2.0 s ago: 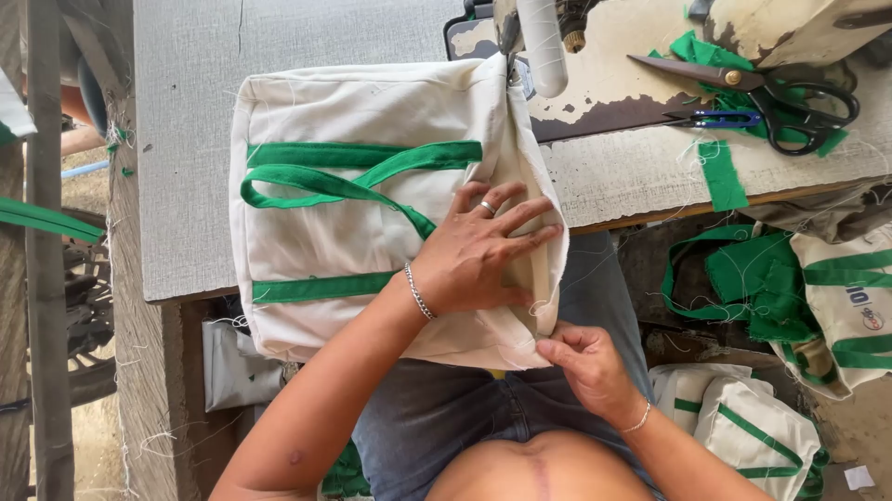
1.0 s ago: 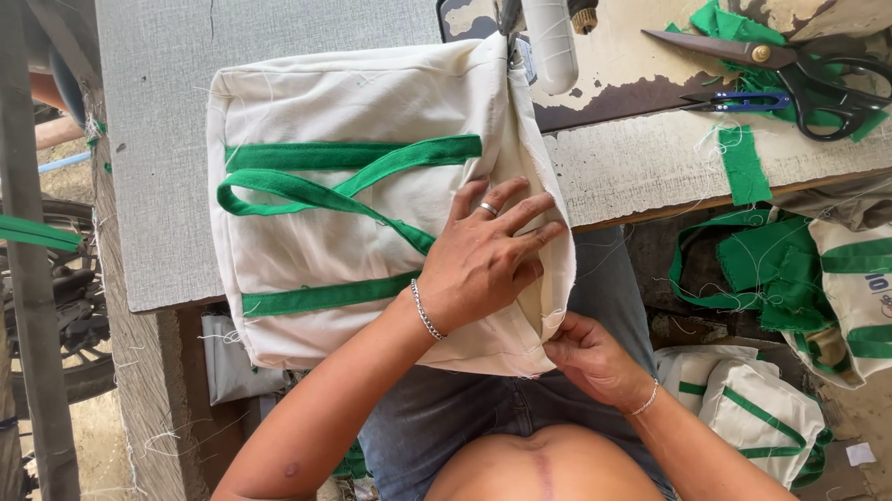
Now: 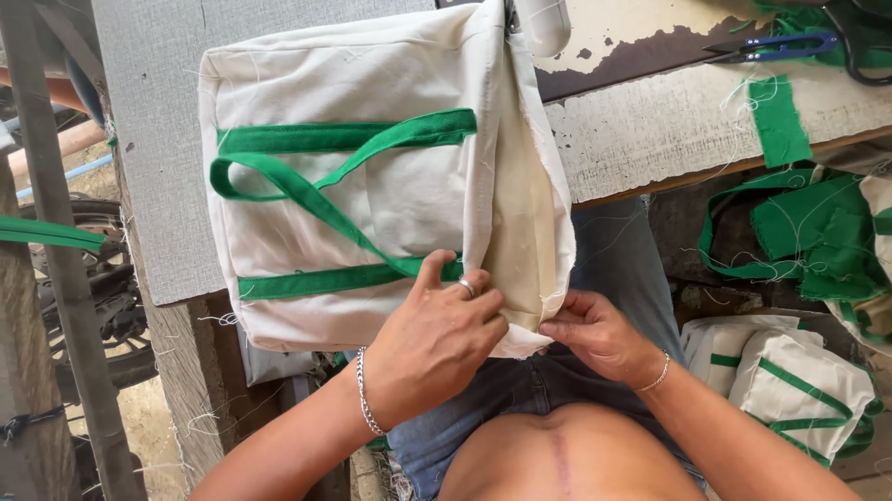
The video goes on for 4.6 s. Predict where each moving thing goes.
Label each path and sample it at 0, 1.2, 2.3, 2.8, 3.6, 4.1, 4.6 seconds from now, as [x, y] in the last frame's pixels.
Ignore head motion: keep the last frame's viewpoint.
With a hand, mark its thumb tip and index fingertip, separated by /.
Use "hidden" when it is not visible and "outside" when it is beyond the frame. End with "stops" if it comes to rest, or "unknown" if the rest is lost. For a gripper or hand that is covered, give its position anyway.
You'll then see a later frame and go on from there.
left hand: [479, 327]/[475, 340] [510, 188]/[546, 137] [508, 106]/[517, 102] [500, 104]/[514, 78] [507, 117]/[515, 67] [497, 139]/[511, 93] [504, 145]/[513, 99]
right hand: [544, 328]/[531, 310] [539, 336]/[522, 316] [589, 176]/[590, 175] [541, 71]/[539, 69] [541, 96]/[537, 74] [520, 112]/[521, 98] [558, 263]/[549, 282]

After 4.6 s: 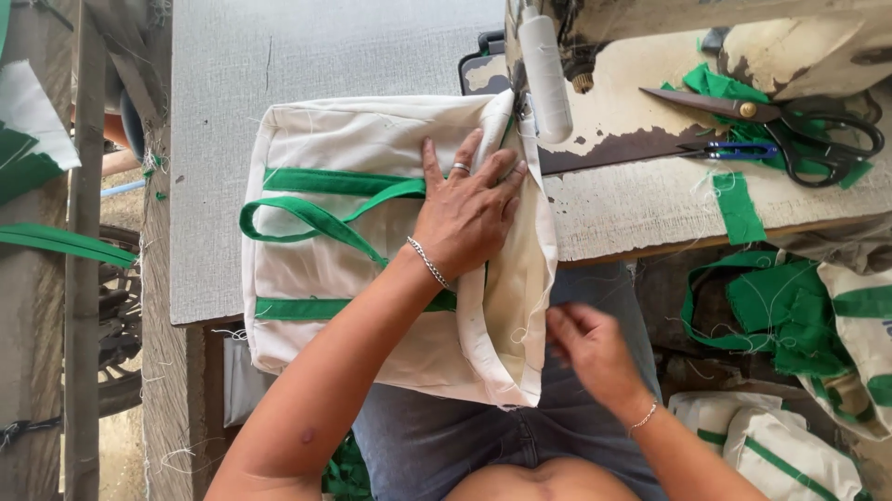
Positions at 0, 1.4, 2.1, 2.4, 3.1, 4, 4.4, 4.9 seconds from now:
white canvas tote bag with green handles: [393, 248] [397, 249] [395, 249] [401, 246] [402, 245] [419, 242] [416, 240] [408, 250]
left hand: [512, 205]/[522, 169] [524, 219]/[527, 181] [517, 218]/[505, 225] [521, 235]/[539, 214] [514, 218]/[505, 189] [452, 123]/[471, 117] [514, 191]/[534, 172] [520, 214]/[521, 168]
right hand: [553, 312]/[544, 330] [549, 362]/[541, 381] [534, 349]/[547, 380] [543, 304]/[567, 271] [540, 317]/[540, 272] [502, 162]/[495, 152] [531, 176]/[552, 130] [552, 205]/[553, 187]

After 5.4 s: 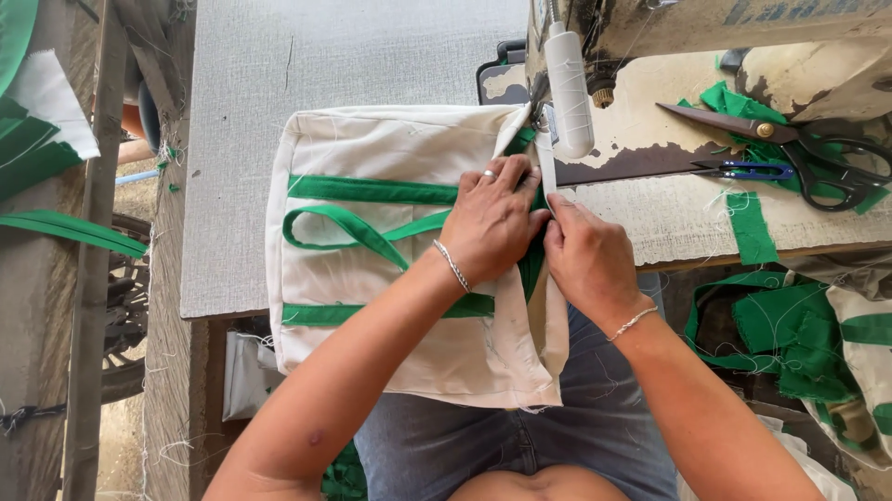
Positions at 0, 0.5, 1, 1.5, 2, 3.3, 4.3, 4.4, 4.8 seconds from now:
white canvas tote bag with green handles: [418, 256] [415, 254] [421, 254] [421, 253] [435, 244] [447, 237] [477, 221] [473, 222] [441, 239]
left hand: [547, 218]/[537, 174] [536, 217]/[538, 171] [536, 222]/[539, 190] [540, 190]/[522, 147] [528, 178]/[516, 99] [526, 195]/[547, 163] [551, 177]/[566, 153] [551, 210]/[557, 190] [548, 247]/[543, 181]
right hand: [552, 224]/[549, 195] [547, 224]/[544, 208] [548, 216]/[553, 219] [539, 225]/[540, 217] [543, 220]/[543, 216] [550, 215]/[547, 210] [560, 211]/[553, 206] [558, 211]/[552, 205] [545, 216]/[549, 214]

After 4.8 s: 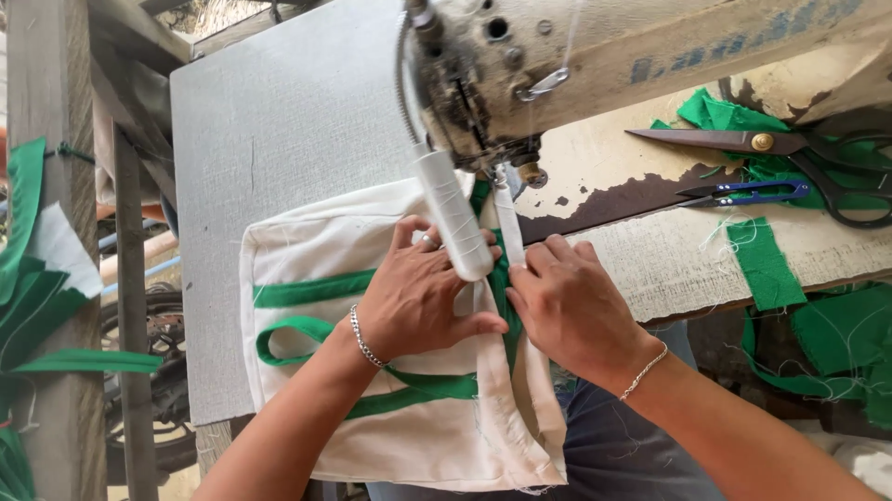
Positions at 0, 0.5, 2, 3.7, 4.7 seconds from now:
white canvas tote bag with green handles: [397, 337] [387, 344] [395, 316] [372, 319] [381, 343]
left hand: [506, 335]/[497, 256] [512, 323]/[490, 241] [503, 298]/[479, 234] [486, 445]/[473, 424] outside/[511, 392]
right hand: [511, 287]/[517, 281] [518, 287]/[518, 281] [497, 255]/[501, 257] [839, 237]/[823, 234] outside/[531, 496]

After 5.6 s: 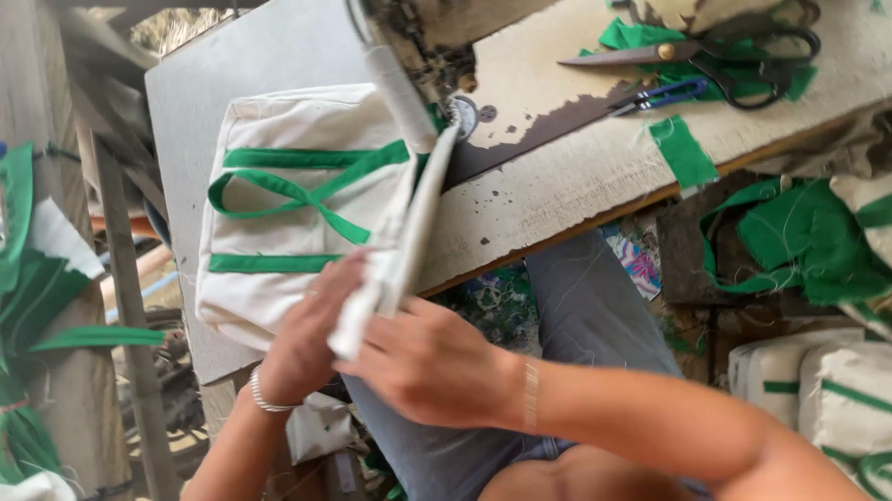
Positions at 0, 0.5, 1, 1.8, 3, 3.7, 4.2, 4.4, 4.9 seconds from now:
white canvas tote bag with green handles: [318, 217] [322, 212] [345, 234] [346, 237] [358, 232] [360, 228] [366, 219] [364, 220] [373, 227]
left hand: [349, 323]/[364, 278] [283, 308]/[297, 301] [449, 284]/[442, 264] [479, 323]/[474, 317] [480, 331]/[494, 307] [464, 323]/[482, 317] [471, 331]/[483, 234] [464, 345]/[464, 248] [483, 291]/[485, 221]
right hand: [339, 366]/[356, 372] [398, 384]/[416, 380] [484, 372]/[487, 360] [497, 375]/[507, 373] [496, 367]/[504, 365] [499, 313]/[484, 302] [517, 311]/[490, 301] [504, 310]/[481, 305] [524, 305]/[499, 304]

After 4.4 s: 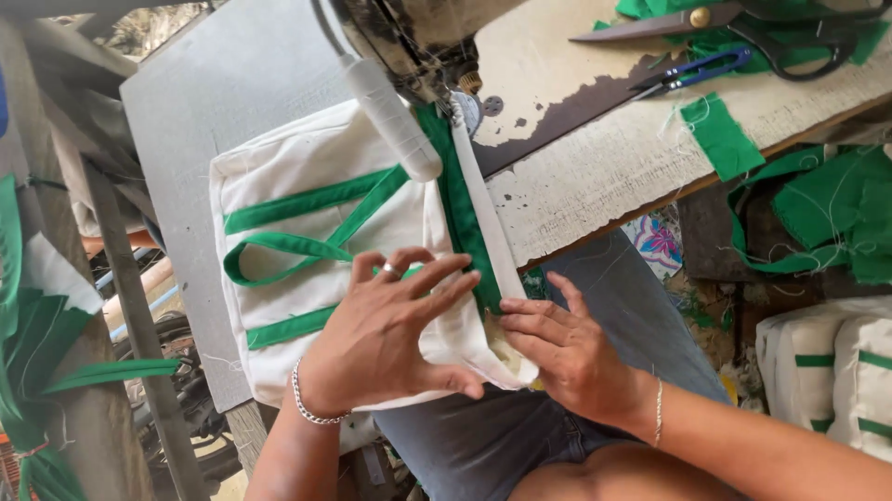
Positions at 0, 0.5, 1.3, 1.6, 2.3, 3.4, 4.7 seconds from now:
white canvas tote bag with green handles: [365, 256] [376, 260] [369, 216] [352, 193] [339, 178] [337, 212] [336, 193]
left hand: [486, 394]/[477, 278] [501, 327]/[498, 244] [487, 266]/[488, 198] [467, 228]/[473, 168] [460, 227]/[466, 161] [500, 321]/[495, 266] [497, 295]/[487, 270]
right hand: [526, 340]/[500, 335] [547, 334]/[519, 332] [532, 282]/[511, 279] [508, 247]/[491, 243] [499, 240]/[483, 237] [492, 298]/[502, 282] [493, 291]/[506, 287]

